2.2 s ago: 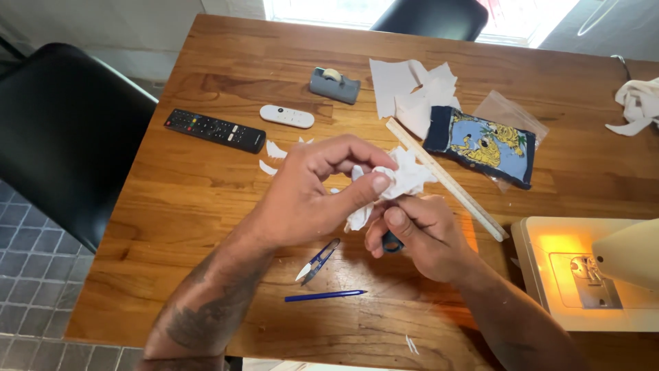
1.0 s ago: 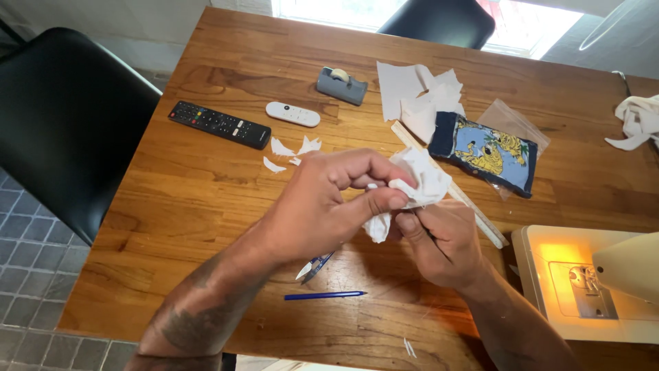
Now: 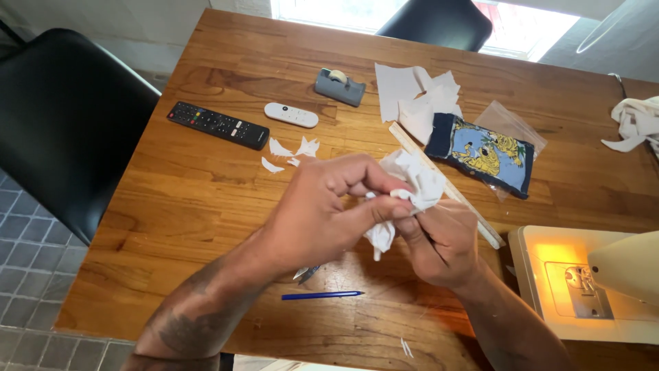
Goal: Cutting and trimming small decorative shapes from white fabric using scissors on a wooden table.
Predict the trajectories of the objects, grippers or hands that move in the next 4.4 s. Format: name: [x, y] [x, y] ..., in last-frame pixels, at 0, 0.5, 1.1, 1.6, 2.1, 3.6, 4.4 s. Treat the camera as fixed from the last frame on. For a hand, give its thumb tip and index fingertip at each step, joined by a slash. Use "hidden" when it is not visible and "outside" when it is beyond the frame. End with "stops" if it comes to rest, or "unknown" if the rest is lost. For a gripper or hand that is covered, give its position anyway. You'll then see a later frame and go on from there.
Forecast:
white fabric piece: [410, 189] [406, 200] [391, 201] [401, 210] [394, 204] [406, 213] [419, 213]
left hand: [407, 208]/[402, 202] [409, 202]/[410, 166] [393, 190]/[400, 180] [405, 212]/[400, 203] [395, 189]/[401, 180] [406, 211]/[405, 203] [406, 208]/[414, 200]
right hand: [399, 220]/[410, 239] [407, 224]/[401, 247] [399, 216]/[405, 232] [401, 223]/[409, 241] [401, 216]/[405, 232] [402, 225]/[403, 240] [408, 216]/[424, 232]

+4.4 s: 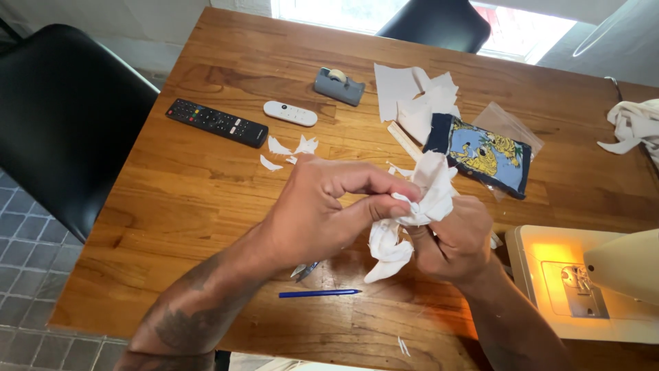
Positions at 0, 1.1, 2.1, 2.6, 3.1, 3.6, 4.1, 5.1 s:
white fabric piece: [417, 208] [411, 208] [398, 213] [402, 225] [403, 213] [400, 223] [390, 215] [401, 209]
blue-handled scissors: hidden hidden [399, 241] [395, 248] [392, 255] [388, 262] [395, 244] [401, 242]
left hand: [404, 203]/[413, 195] [401, 201]/[407, 192] [401, 185]/[406, 180] [404, 209]/[402, 208] [400, 195]/[403, 190] [406, 193]/[387, 199] [396, 197]/[399, 189] [406, 189]/[420, 176]
right hand: [405, 213]/[421, 229] [400, 217]/[405, 221] [400, 224]/[397, 243] [402, 236]/[406, 251] [400, 213]/[413, 230] [401, 225]/[381, 238] [389, 221]/[397, 243] [402, 219]/[395, 236]

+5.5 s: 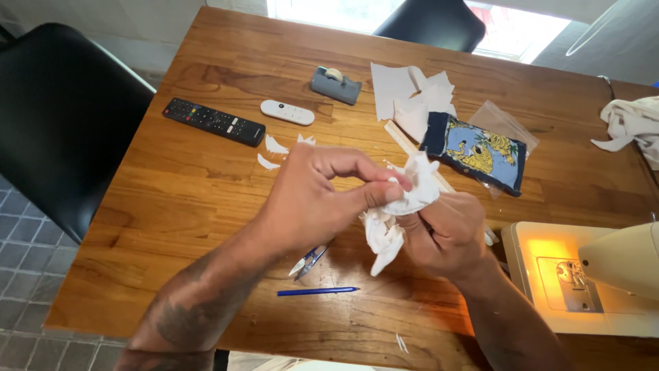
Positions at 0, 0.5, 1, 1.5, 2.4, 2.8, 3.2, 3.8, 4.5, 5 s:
white fabric piece: [404, 203] [395, 216] [394, 208] [397, 206] [410, 211] [393, 206] [354, 182] [381, 195] [391, 210] [390, 208]
blue-handled scissors: [397, 243] [395, 247] [403, 241] [406, 240] [395, 264] [398, 242] [386, 214] [402, 237] [406, 245] [401, 247]
left hand: [403, 192]/[400, 187] [404, 198]/[400, 195] [400, 181]/[412, 178] [397, 186]/[398, 186] [399, 194]/[389, 199] [400, 187]/[404, 178] [372, 150]/[360, 138] [386, 169]/[384, 158] [403, 194]/[395, 184] [394, 177]/[404, 167]
right hand: [398, 208]/[393, 183] [396, 223]/[397, 246] [397, 212]/[399, 236] [398, 212]/[396, 226] [409, 222]/[390, 238] [393, 218]/[384, 223] [372, 214]/[374, 243] [390, 214]/[375, 225] [399, 210]/[392, 240] [398, 215]/[387, 235]

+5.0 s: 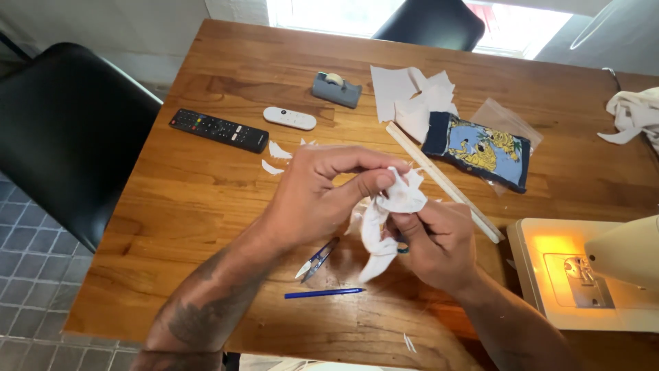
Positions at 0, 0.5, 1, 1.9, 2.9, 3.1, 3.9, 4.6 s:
white fabric piece: [389, 207] [392, 219] [386, 214] [348, 183] [377, 236] [383, 241] [365, 220] [353, 224]
blue-handled scissors: [403, 245] [394, 249] [391, 248] [405, 221] [422, 199] [412, 207] [417, 226] [375, 257]
left hand: [392, 177]/[402, 166] [391, 196]/[387, 201] [396, 186]/[399, 191] [348, 142]/[351, 141] [386, 219]/[395, 178] [376, 232]/[384, 220] [355, 233]/[353, 209] [352, 222]/[350, 207]
right hand: [398, 213]/[389, 233] [395, 222]/[391, 242] [392, 223]/[381, 243] [385, 219]/[390, 232] [395, 205]/[404, 205] [382, 203]/[386, 202] [396, 216]/[396, 214] [370, 235]/[367, 265]

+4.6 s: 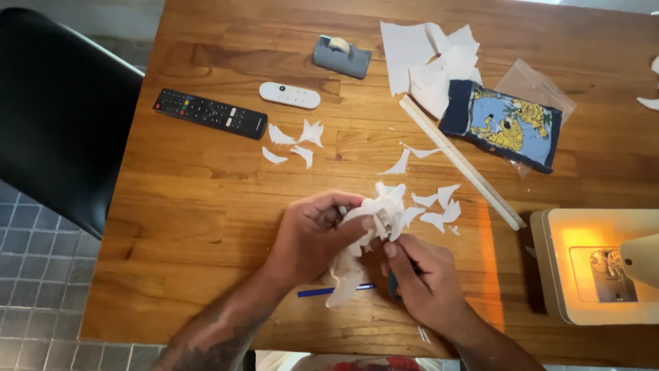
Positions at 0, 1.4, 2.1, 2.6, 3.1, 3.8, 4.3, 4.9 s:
white fabric piece: [371, 227] [415, 169] [426, 169] [430, 178] [429, 183] [431, 192] [433, 185] [422, 190]
blue-handled scissors: [396, 268] [404, 215] [411, 222] [414, 219] [413, 225] [405, 222] [401, 219] [409, 218]
left hand: [370, 225]/[366, 207] [412, 181]/[409, 182] [420, 181]/[416, 194] [407, 181]/[413, 175] [407, 189]/[417, 177] [414, 192]/[428, 188] [413, 187]/[429, 162] [405, 176]/[417, 174]
right hand: [391, 246]/[388, 274] [403, 195]/[388, 213] [414, 194]/[406, 218] [415, 205]/[406, 206] [408, 207]/[407, 222] [406, 205]/[407, 214] [411, 207]/[412, 214] [418, 201]/[410, 202]

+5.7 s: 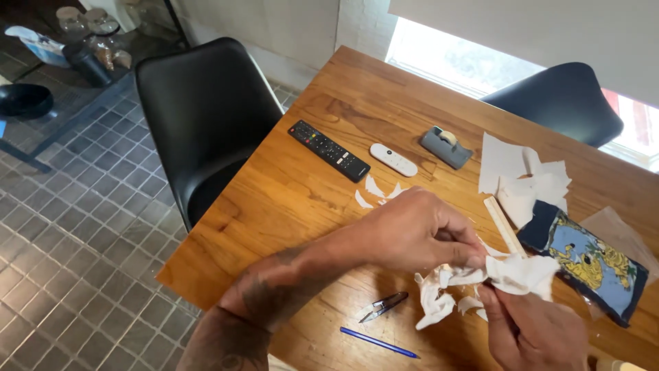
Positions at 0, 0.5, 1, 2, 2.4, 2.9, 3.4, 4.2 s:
white fabric piece: [494, 274] [507, 267] [503, 251] [528, 268] [519, 270] [536, 272] [533, 276] [533, 281]
blue-handled scissors: [477, 304] [477, 305] [487, 288] [498, 305] [491, 306] [489, 304] [473, 306] hidden
left hand: [479, 262]/[480, 257] [505, 256]/[511, 251] [497, 240]/[504, 231] [513, 264]/[513, 258] [506, 263]/[498, 251] [519, 274]/[527, 250] [513, 263]/[521, 261] [508, 265]/[522, 269]
right hand: [487, 294]/[490, 282] [491, 284]/[477, 294] [482, 277]/[473, 278] [501, 284]/[484, 295] [490, 283]/[477, 286] [500, 285]/[492, 306] [491, 290]/[475, 295] [498, 298]/[488, 280]

